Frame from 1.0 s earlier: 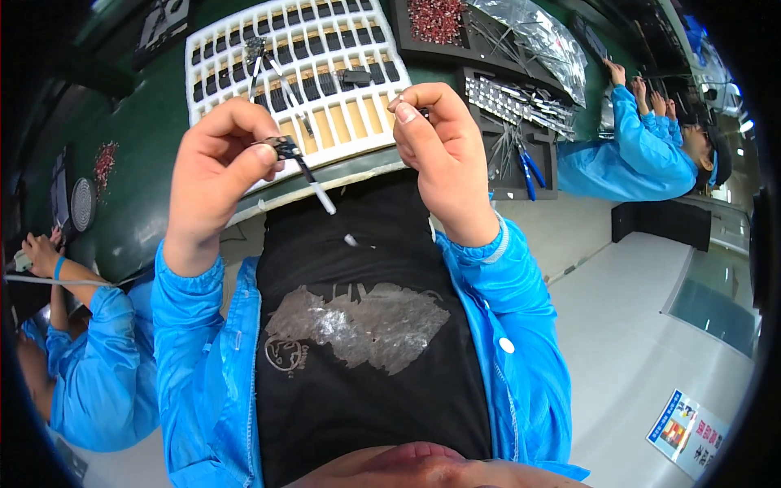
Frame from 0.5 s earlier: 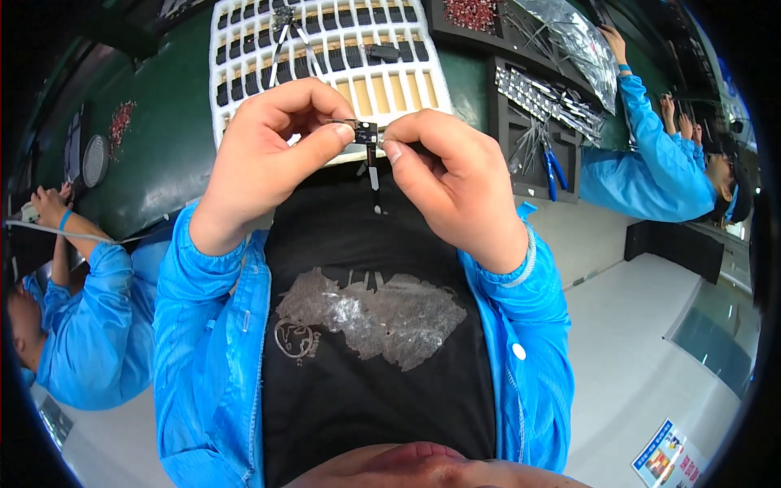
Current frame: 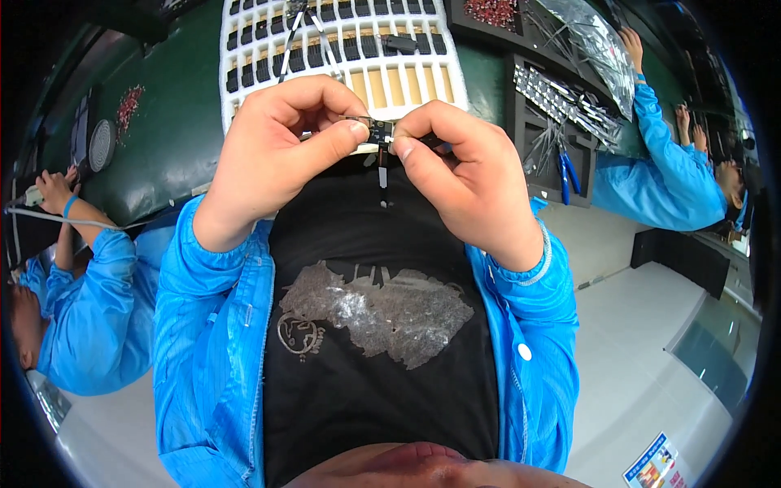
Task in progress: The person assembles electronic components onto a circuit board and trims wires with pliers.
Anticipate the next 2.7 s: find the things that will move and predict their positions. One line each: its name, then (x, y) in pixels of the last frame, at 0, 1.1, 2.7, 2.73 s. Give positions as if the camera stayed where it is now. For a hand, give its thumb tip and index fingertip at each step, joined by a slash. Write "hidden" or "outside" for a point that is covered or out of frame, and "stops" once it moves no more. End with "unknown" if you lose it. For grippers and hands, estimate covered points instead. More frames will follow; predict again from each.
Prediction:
small black circuit board with wire leads: (379, 132) (386, 139) (349, 59) (343, 45)
short black lead with metal tip: (437, 148) (433, 140) (368, 75) (367, 64)
left hand: (358, 133)/(357, 127) (369, 135)/(370, 130) (333, 59)/(334, 59) (326, 41)/(326, 43)
right hand: (403, 152)/(406, 148) (414, 156)/(414, 150) (419, 146)/(418, 106) (423, 146)/(421, 108)

